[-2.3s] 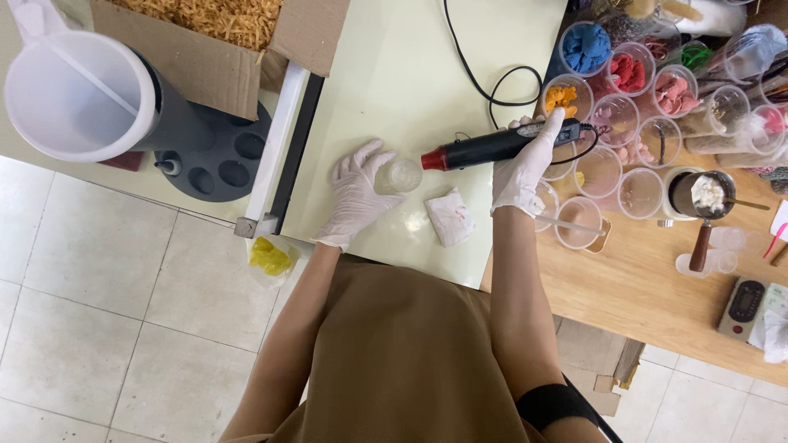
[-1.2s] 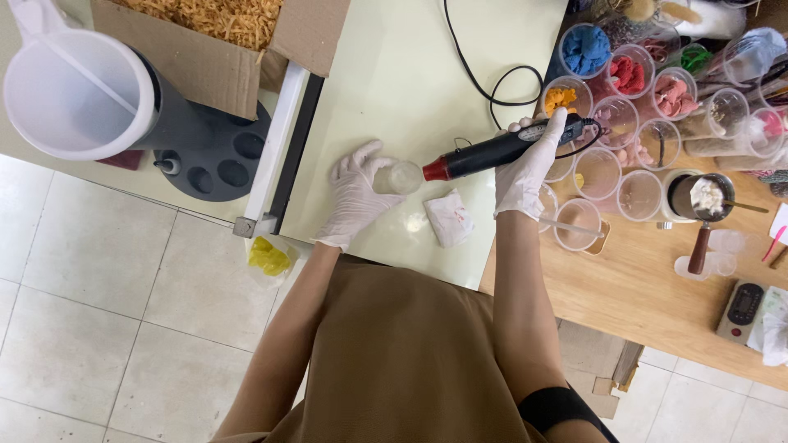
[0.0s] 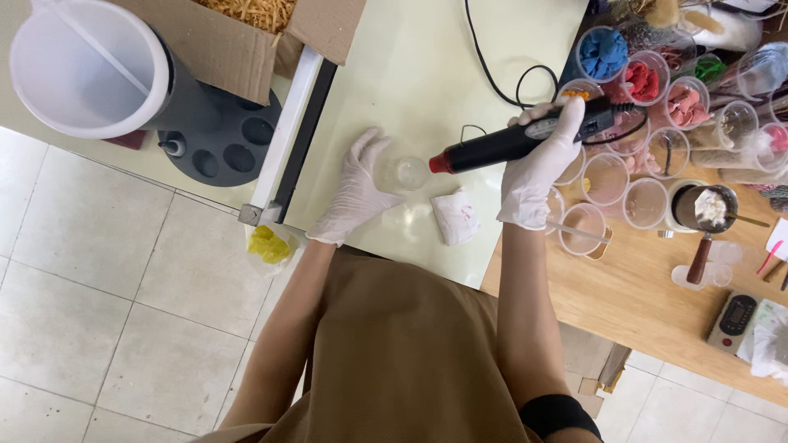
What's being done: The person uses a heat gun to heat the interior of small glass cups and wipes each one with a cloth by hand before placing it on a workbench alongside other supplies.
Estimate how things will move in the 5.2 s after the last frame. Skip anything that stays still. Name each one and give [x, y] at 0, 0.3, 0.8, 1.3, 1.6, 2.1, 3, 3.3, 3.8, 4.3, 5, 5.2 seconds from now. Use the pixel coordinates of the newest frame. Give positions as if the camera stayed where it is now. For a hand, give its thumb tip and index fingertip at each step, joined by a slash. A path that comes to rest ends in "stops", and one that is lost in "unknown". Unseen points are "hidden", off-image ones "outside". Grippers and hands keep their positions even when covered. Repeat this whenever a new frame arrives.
black heat gun with red nozzle: [513, 141] [471, 137] [459, 153] [453, 154] [446, 155] [448, 150] [449, 150] [451, 148] [450, 149] [458, 147] [450, 146] [452, 145]
left hand: [404, 203]/[389, 138] [363, 193]/[341, 153] stops
right hand: [580, 99]/[563, 105] [469, 113]/[483, 104] [464, 128]/[478, 118] [442, 135]/[460, 124] [435, 136]/[453, 122] [431, 136]/[448, 121] [435, 129]/[453, 117] [440, 127]/[460, 117] stops

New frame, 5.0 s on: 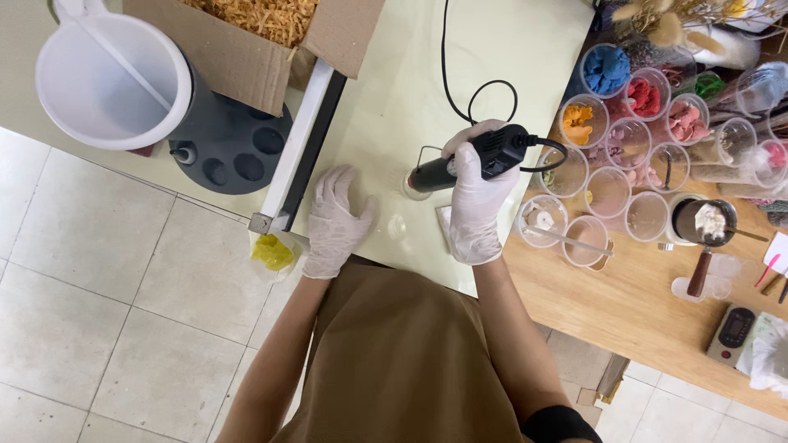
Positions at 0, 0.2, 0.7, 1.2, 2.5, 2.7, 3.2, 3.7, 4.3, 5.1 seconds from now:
black heat gun with red nozzle: [467, 162] [468, 162] [472, 167] [474, 164] [459, 126] [428, 86] [376, 86] [336, 117] [325, 158] [348, 240]
right hand: [460, 145]/[472, 136] [460, 145]/[474, 136] [473, 144]/[490, 137] [481, 138]/[495, 131] [449, 100]/[467, 92] [402, 45]/[419, 41] [333, 51]/[349, 37] [299, 121]/[310, 89] [308, 186]/[285, 138] [319, 286]/[313, 262]

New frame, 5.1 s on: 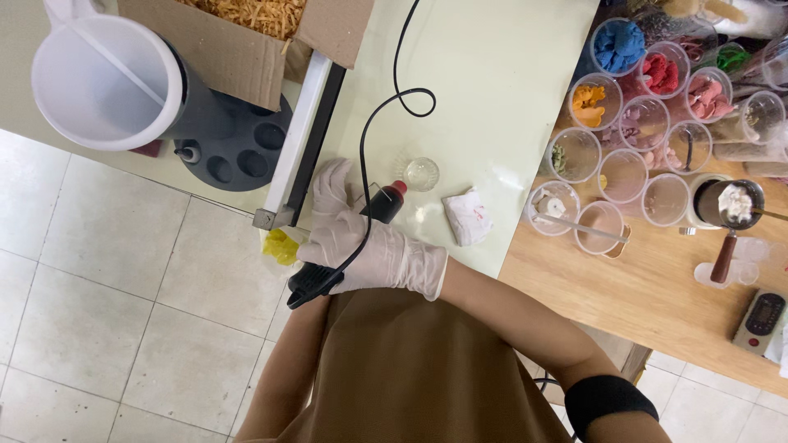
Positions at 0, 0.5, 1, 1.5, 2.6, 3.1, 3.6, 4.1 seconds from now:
black heat gun with red nozzle: [348, 236] [353, 231] [349, 237] [366, 244] [486, 142] [479, 136] [476, 128] [473, 127]
left hand: [367, 196]/[349, 161] [363, 193]/[346, 161] [362, 197]/[346, 164] [344, 187]/[342, 163] [354, 190]/[349, 162] [357, 186]/[351, 157] stops
right hand: [321, 283]/[313, 259] [316, 276]/[311, 242] [321, 269]/[320, 248] [337, 284]/[337, 263] [479, 113]/[495, 100] [472, 118]/[487, 98] [463, 119]/[478, 93] [458, 120]/[471, 98]

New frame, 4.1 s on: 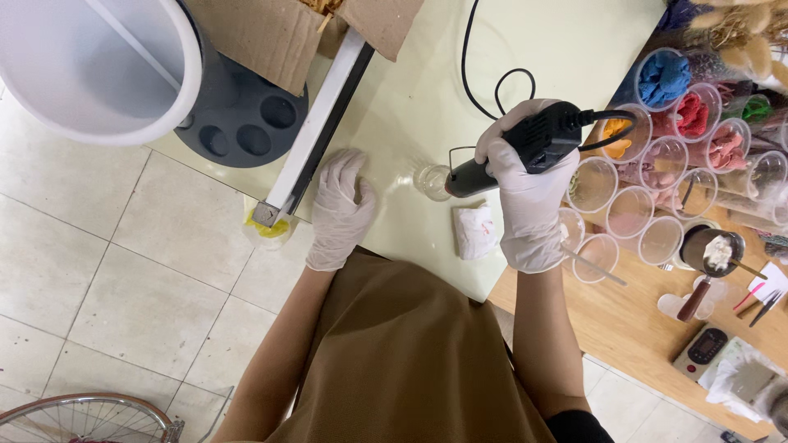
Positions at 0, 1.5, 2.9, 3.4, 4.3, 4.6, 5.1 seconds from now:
black heat gun with red nozzle: [507, 155] [477, 153] [469, 153] [471, 149] [545, 132] [564, 120] [507, 99]
right hand: [492, 143]/[512, 123] [450, 154]/[469, 128] [437, 157]/[451, 137] [441, 155]/[454, 130] [600, 112]/[581, 83] [670, 58]/[605, 64] [493, 33]/[535, 33]

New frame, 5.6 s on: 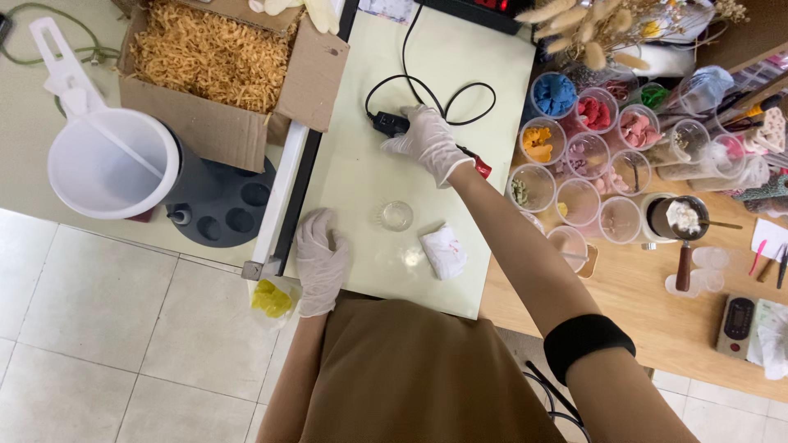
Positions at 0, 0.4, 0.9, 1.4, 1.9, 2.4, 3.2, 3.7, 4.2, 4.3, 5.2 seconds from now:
black heat gun with red nozzle: [430, 144] [419, 162] stops
small clear glass cup: [396, 215] [396, 215] [391, 222] [388, 223] [390, 217] [387, 222] [390, 224] [380, 210] [404, 191] [410, 195] [451, 162]
folded white cloth: [443, 251] [440, 247] [436, 242] [403, 200] [378, 216] [398, 213] [426, 211] [405, 236] [425, 180] [427, 175] [476, 174]
left hand: [336, 235]/[329, 213] [338, 242]/[325, 217] [397, 248]/[380, 200] [400, 236]/[383, 212] [383, 218]/[382, 201] [402, 237]/[383, 212] [403, 238]/[387, 212] [395, 226]/[376, 198] [418, 210]/[396, 170] [424, 216]/[399, 175] [445, 198]/[441, 147]
right hand: [387, 148]/[402, 118] [413, 269]/[422, 243] [436, 252]/[441, 240] [415, 210]/[416, 194] [389, 245]/[380, 225] [411, 235]/[402, 215] [428, 224]/[431, 210] [427, 232]/[416, 223] [427, 213]/[424, 189] [435, 206]/[427, 180] [520, 206]/[475, 160]

